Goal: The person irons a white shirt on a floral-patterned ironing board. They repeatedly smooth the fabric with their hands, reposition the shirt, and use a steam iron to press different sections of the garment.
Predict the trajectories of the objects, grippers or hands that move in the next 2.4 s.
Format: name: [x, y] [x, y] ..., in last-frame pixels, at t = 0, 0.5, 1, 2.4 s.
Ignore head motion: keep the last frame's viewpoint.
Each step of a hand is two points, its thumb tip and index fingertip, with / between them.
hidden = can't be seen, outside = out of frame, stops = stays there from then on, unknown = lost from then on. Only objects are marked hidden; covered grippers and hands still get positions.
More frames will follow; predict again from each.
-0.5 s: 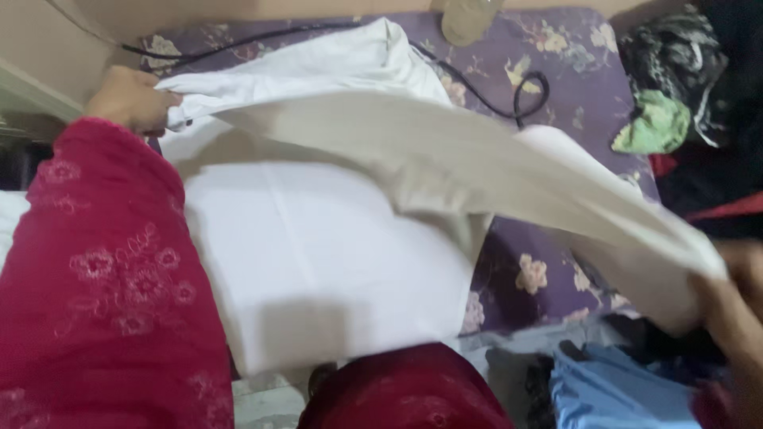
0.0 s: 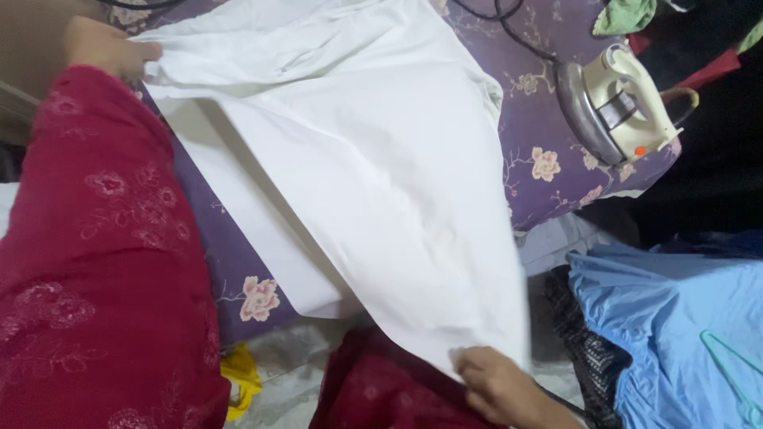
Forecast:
white shirt: [352, 161] [336, 145] [351, 151] [390, 240]
left hand: [155, 52]/[130, 46] [163, 102]/[147, 102] [363, 290]/[353, 297] [459, 272]/[391, 260]
right hand: [474, 392]/[465, 382] [459, 343]/[455, 338] [500, 115]/[495, 106] [493, 262]/[487, 193]

